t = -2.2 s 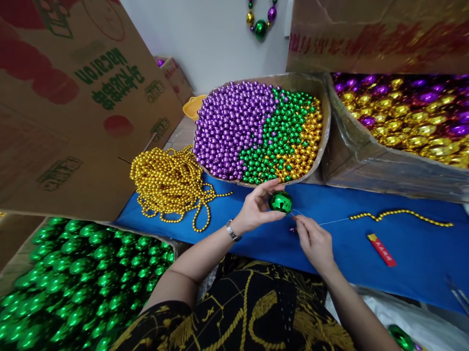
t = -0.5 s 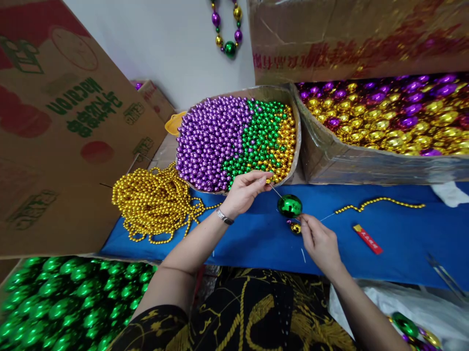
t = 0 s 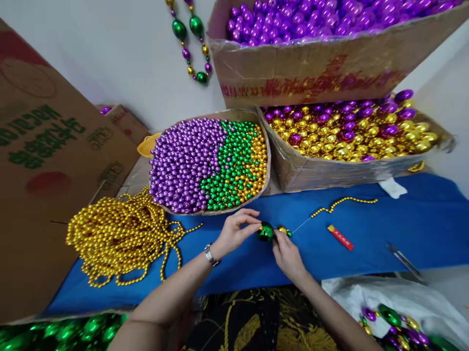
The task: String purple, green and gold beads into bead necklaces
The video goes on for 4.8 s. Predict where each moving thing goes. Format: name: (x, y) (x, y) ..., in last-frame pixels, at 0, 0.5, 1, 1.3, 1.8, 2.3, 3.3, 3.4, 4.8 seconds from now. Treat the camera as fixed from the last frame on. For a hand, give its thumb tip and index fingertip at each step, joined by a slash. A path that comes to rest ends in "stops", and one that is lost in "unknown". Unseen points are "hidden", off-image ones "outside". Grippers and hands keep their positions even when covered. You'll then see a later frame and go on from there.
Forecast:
long beading needle: (273, 200) (294, 195) (276, 202) (273, 203) (283, 198) (267, 209) (271, 213) (271, 214) (268, 198)
partly strung bead necklace: (330, 210) (339, 206) (341, 204) (341, 205) (334, 205) (329, 207) stops
large green bead: (265, 232) (275, 223) (279, 217) (279, 216) (285, 236) stops
large purple bead: hidden hidden hidden hidden (262, 176) (246, 186) (255, 199) (255, 200) (277, 211)
left hand: (260, 223)/(260, 223) (308, 159)/(308, 164) (290, 144)/(295, 135) (300, 143)/(300, 135) (267, 186)/(271, 167) (250, 185)/(246, 178) (265, 209)/(251, 191) (265, 209)/(251, 192) (252, 176)/(255, 173)
right hand: (276, 239)/(270, 230) (292, 215)/(282, 212) (290, 220)/(281, 215) (290, 220)/(280, 216) (297, 222)/(290, 215) (284, 228)/(277, 220) (281, 227)/(275, 221) (281, 228)/(275, 222) (285, 224)/(280, 219)

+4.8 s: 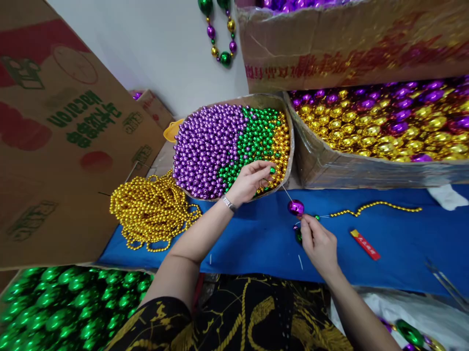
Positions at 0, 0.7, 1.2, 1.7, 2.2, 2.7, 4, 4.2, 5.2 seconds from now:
long beading needle: (287, 193) (283, 196) (287, 196) (308, 191) (321, 188) (288, 191) (283, 203) (295, 222) (292, 221)
partly strung bead necklace: (356, 214) (356, 214) (359, 214) (370, 212) (371, 214) (358, 215) (354, 217) stops
large purple bead: (295, 208) (293, 209) (295, 209) (317, 208) (322, 208) (299, 210) (291, 214) (290, 216) (286, 214)
small green bead: (273, 171) (273, 179) (281, 184) (310, 199) (320, 198) (293, 201) (285, 206) (287, 209) (279, 206)
large gold bead: hidden hidden hidden hidden (352, 131) (279, 172) (273, 196) (278, 201) (271, 195)
left hand: (273, 169)/(275, 166) (272, 177)/(269, 179) (283, 190)/(278, 181) (350, 145)/(359, 141) (354, 136)/(362, 128) (278, 169)/(278, 163) (275, 203)/(268, 184) (275, 207)/(273, 187) (258, 181)/(260, 177)
right hand: (302, 223)/(298, 217) (300, 223)/(295, 217) (302, 223)/(297, 217) (324, 222)/(316, 216) (326, 222)/(317, 222) (305, 226)/(302, 220) (297, 227)/(296, 225) (295, 227)/(294, 224) (294, 228)/(291, 226)

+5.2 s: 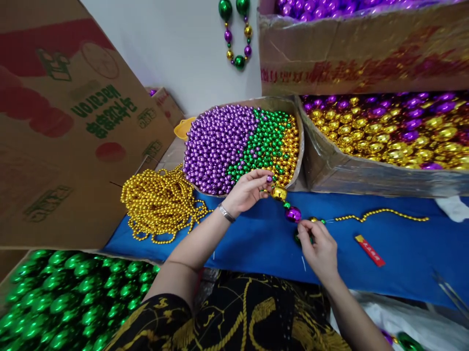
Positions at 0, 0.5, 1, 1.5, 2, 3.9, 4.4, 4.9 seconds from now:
long beading needle: (299, 220) (299, 221) (283, 212) (282, 195) (245, 210) (355, 193) (304, 197) (259, 220)
partly strung bead necklace: (361, 219) (361, 219) (362, 219) (354, 219) (331, 216) (313, 204) stops
large purple bead: (293, 214) (294, 215) (290, 220) (278, 223) hidden (263, 202) stops
small green bead: (287, 206) (287, 206) (283, 212) hidden hidden (251, 212) (251, 212) hidden
large gold bead: (279, 194) (280, 196) (274, 202) (269, 219) hidden (247, 216) stops
small purple bead: (269, 178) (269, 181) (267, 193) (270, 216) hidden (246, 224) stops
left hand: (269, 178)/(271, 175) (269, 184)/(271, 177) (270, 197)/(271, 190) (270, 199)/(273, 199) (280, 233)/(282, 212) (132, 296)/(119, 300) (154, 304)/(141, 306) unknown
right hand: (301, 227)/(298, 225) (301, 228)/(299, 227) (295, 231)/(296, 224) (286, 219)/(280, 207) (272, 221)/(262, 216) (357, 218)/(347, 218) (313, 222)/(306, 221) (276, 238)/(269, 234)

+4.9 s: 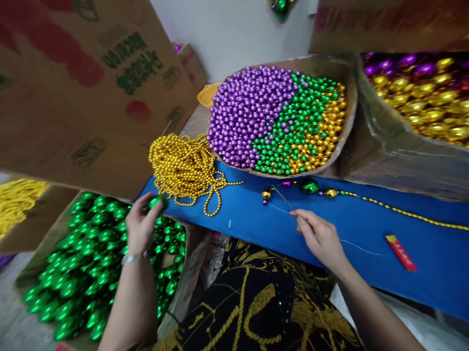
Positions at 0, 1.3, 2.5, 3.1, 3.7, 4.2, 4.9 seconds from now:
long beading needle: (283, 199) (285, 199) (290, 189) (311, 189) (314, 182) (312, 188) (333, 210)
large green bead: hidden (259, 172) (299, 203) (320, 207) (324, 202) (322, 204) (321, 210)
small gold bead: hidden hidden hidden hidden (310, 166) (309, 172) (328, 205)
right hand: (300, 220)/(292, 214) (302, 226)/(295, 220) (308, 220)/(302, 218) (330, 226)/(322, 222) (332, 222)/(327, 219) (332, 225)/(328, 219) (330, 219)/(329, 205)

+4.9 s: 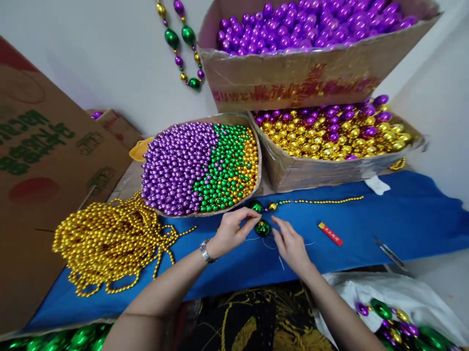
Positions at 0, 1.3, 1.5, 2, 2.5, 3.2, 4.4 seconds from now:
long beading needle: (270, 224) (276, 196) (264, 203) (266, 210) (265, 213) (262, 213) (262, 218)
large green bead: (262, 228) (280, 215) (276, 217) (273, 217) stops
large purple bead: hidden (256, 166) (241, 181) (251, 196) (249, 202) (244, 204) (240, 205)
left hand: (259, 220)/(262, 218) (257, 161)/(257, 157) (240, 176)/(241, 172) (257, 205)/(253, 189) (256, 211)/(251, 195) (251, 213)/(247, 195) (242, 207)/(244, 196)
right hand: (274, 231)/(269, 220) (290, 220)/(283, 213) (281, 223)/(275, 217) (278, 223)/(272, 218) (277, 224)/(271, 220) (273, 224)/(268, 221) (269, 230)/(264, 229)

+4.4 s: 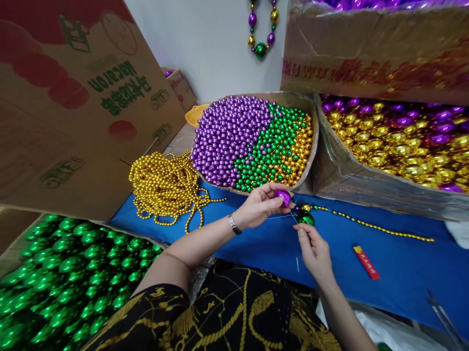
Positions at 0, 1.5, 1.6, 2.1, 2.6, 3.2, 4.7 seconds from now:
long beading needle: (294, 216) (291, 218) (292, 219) (286, 199) (295, 200) (299, 198) (325, 201)
large green bead: (306, 221) (305, 221) (305, 221) (307, 222) (308, 221) (306, 222) (318, 220)
large purple bead: (282, 198) (280, 203) (282, 206) (296, 218) (304, 218) (306, 214) (335, 223)
small green bead: hidden hidden hidden hidden hidden (287, 176) (330, 212)
left hand: (285, 201)/(288, 190) (279, 209)/(288, 194) (282, 212)/(291, 194) (267, 165)/(270, 164) (287, 172)/(291, 171) (288, 172)/(292, 172) (390, 157)/(399, 154)
right hand: (299, 231)/(293, 228) (296, 232)/(290, 228) (296, 232)/(291, 227) (302, 233)/(298, 229) (310, 234)/(304, 230) (312, 230)/(307, 225) (341, 237)/(331, 232)

